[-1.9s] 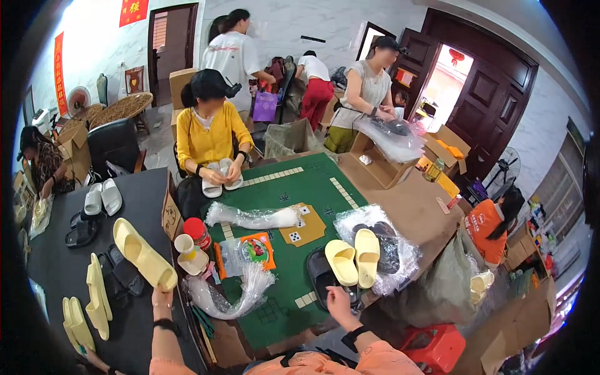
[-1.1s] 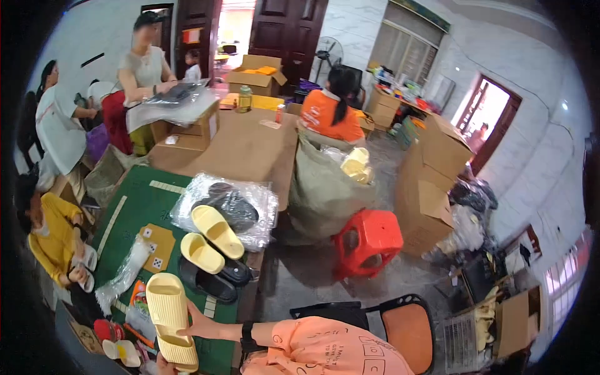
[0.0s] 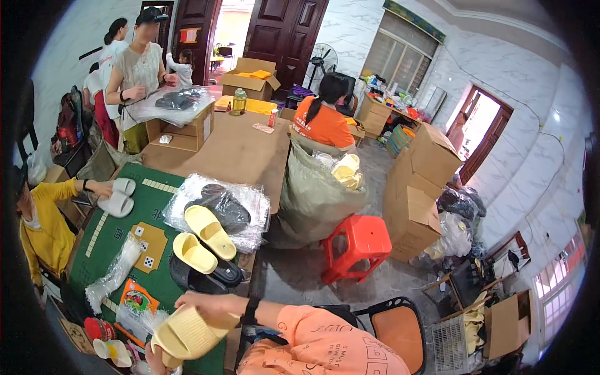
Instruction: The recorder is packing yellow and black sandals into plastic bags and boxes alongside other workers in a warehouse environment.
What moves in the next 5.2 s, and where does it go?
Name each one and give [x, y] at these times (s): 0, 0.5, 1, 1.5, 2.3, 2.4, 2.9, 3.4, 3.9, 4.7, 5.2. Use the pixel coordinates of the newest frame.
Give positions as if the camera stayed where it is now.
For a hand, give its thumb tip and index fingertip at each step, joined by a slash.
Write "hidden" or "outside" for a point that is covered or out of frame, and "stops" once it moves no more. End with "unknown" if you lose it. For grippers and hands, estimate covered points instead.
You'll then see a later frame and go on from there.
yellow slide sandal: [187, 335] [208, 353] [210, 339] [202, 347] [194, 347] stops
yellow slide sandal: [174, 345] [182, 326] [203, 309] [201, 319] stops
bundle of plastic ties in clear wrap: [141, 365] [141, 365] [149, 360] [158, 365] [151, 339] [150, 339] [153, 345] [156, 350] [159, 349] [157, 340] [162, 353]
left hand: [163, 343]/[159, 336] [166, 337]/[167, 334] [170, 340]/[172, 337] [189, 363]/[180, 354] [179, 356]/[171, 350] [178, 357]/[170, 351] [186, 358]/[174, 351] [187, 358]/[175, 353] stops
right hand: [195, 317]/[178, 306] [197, 338]/[183, 333] [217, 325]/[206, 320] [204, 333]/[193, 325] [184, 330]/[185, 329] [170, 322]/[172, 322] [156, 324]/[161, 325] [158, 314]/[161, 314] [154, 305]/[158, 309] [157, 305]/[157, 304] [152, 296]/[153, 297]

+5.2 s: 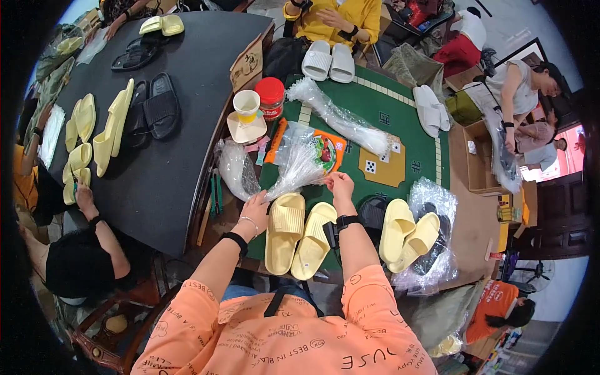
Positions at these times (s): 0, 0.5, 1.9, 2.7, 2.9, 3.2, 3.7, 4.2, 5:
thin plastic tie: hidden [319, 179] [305, 260] [283, 244] [263, 263] [289, 248] [278, 225] [284, 224] [303, 223]
left hand: [267, 216]/[268, 203] [265, 217]/[264, 202] [291, 239]/[292, 250] [279, 222]/[281, 218] [285, 207]/[286, 205] [293, 204]/[290, 204] [293, 208]/[285, 207] [284, 208]/[281, 206] [315, 205]/[314, 206]
right hand: [332, 172]/[332, 174] [334, 175]/[331, 176] [332, 264]/[331, 268] [283, 281]/[283, 281] [275, 284]/[274, 285] [291, 271]/[293, 272] [277, 233]/[279, 234] [282, 237]/[282, 236] [310, 241]/[308, 241]

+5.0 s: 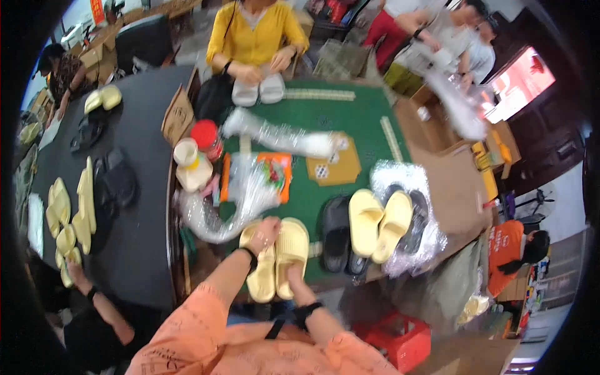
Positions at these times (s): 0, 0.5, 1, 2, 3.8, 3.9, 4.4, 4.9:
thin plastic tie: [282, 246] [282, 251] [287, 246] [282, 226] [285, 233] [286, 234] hidden hidden
left hand: [286, 226]/[285, 227] [284, 235]/[279, 238] [290, 233]/[285, 235] [280, 219]/[281, 224] [284, 230]/[283, 232] [284, 231]/[284, 232] [291, 229]/[291, 229] [286, 230]/[284, 226]
right hand: [296, 261]/[295, 261] [283, 255]/[282, 251] [291, 250]/[292, 248] [292, 227]/[290, 229] [288, 230]/[288, 234] [288, 230]/[289, 235] [293, 232]/[292, 229] [289, 226]/[287, 227]

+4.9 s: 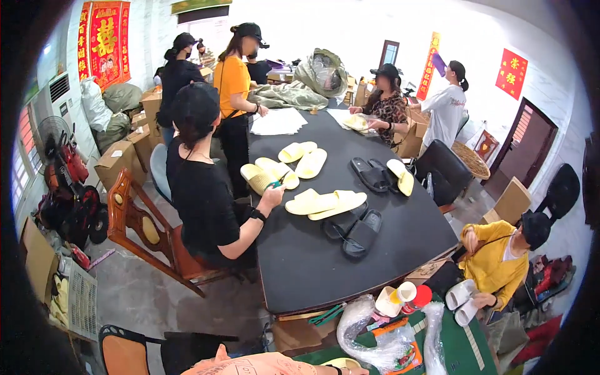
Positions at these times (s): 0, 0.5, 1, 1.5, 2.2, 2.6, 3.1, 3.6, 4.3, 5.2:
yellow slide sandal: [339, 366] [339, 366] [339, 366] outside outside outside hidden hidden outside outside
black slide sandal: [341, 223] [341, 223] [341, 223] [341, 223] [341, 223] [341, 223] [341, 223] [342, 221] [330, 260] [349, 307]
black slide sandal: [362, 233] [362, 233] [362, 233] [362, 233] [362, 233] [362, 233] [362, 233] [363, 233] [352, 273] [317, 319]
left hand: outside outside [358, 367]/[360, 366] [322, 359]/[326, 356] [333, 355]/[334, 357] [343, 271]/[346, 270] [343, 242]/[336, 247] [332, 242]/[331, 245] [299, 282]/[304, 287] [312, 297]/[316, 295]

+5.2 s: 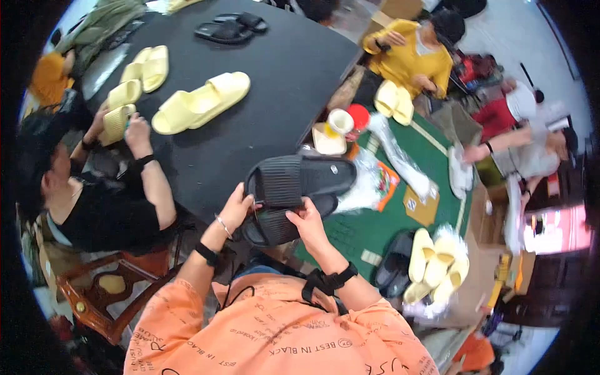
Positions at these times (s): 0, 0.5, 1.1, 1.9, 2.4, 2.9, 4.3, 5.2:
black slide sandal: [300, 179] [342, 250] [337, 248] [331, 252] [335, 247] [333, 252] [335, 246] [338, 251]
black slide sandal: [284, 222] [371, 260] stops
bundle of plastic ties in clear wrap: [354, 195] [337, 202] [337, 206] [340, 203] [359, 209] stops
thin plastic tie: hidden hidden [374, 209] [410, 212] [378, 263] [354, 258] [321, 238] [344, 225]
left hand: [258, 196]/[260, 190] [332, 215]/[335, 215] [341, 251]/[349, 244] [326, 218]/[330, 210] [326, 248]/[341, 230] [325, 252]/[341, 231] [328, 220]/[327, 222] [334, 215]/[340, 214]
right hand: [289, 214]/[293, 199] [356, 258]/[354, 258] [381, 210]/[379, 213] [442, 213]/[440, 212] [376, 272]/[389, 265] [364, 267]/[366, 266] [319, 254]/[313, 256] [384, 303]/[383, 305]

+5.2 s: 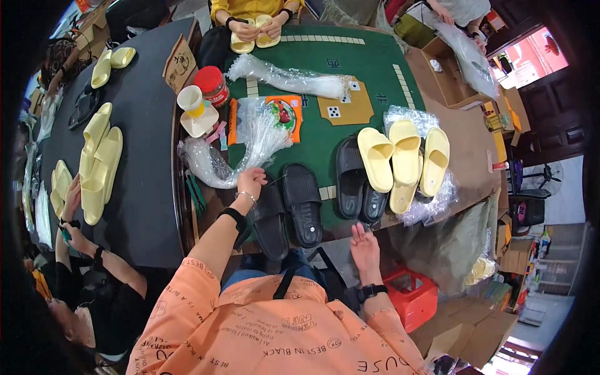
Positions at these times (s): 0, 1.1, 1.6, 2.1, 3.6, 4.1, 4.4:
black slide sandal: [303, 204] [298, 192] [299, 195] [303, 192] [303, 212] stops
thin plastic tie: [274, 179] [290, 187] hidden hidden [282, 172] stops
left hand: [257, 178]/[261, 172] [290, 173]/[290, 177] [304, 178]/[301, 183] [293, 174]/[295, 174] [280, 177]/[281, 176] [277, 175]/[279, 177] [275, 177]/[278, 177]
right hand: [365, 232]/[365, 235] [294, 198]/[293, 198] [304, 196]/[304, 194] [308, 205]/[306, 206] [287, 173]/[287, 165] [290, 167]/[290, 169] [286, 172]/[285, 172]

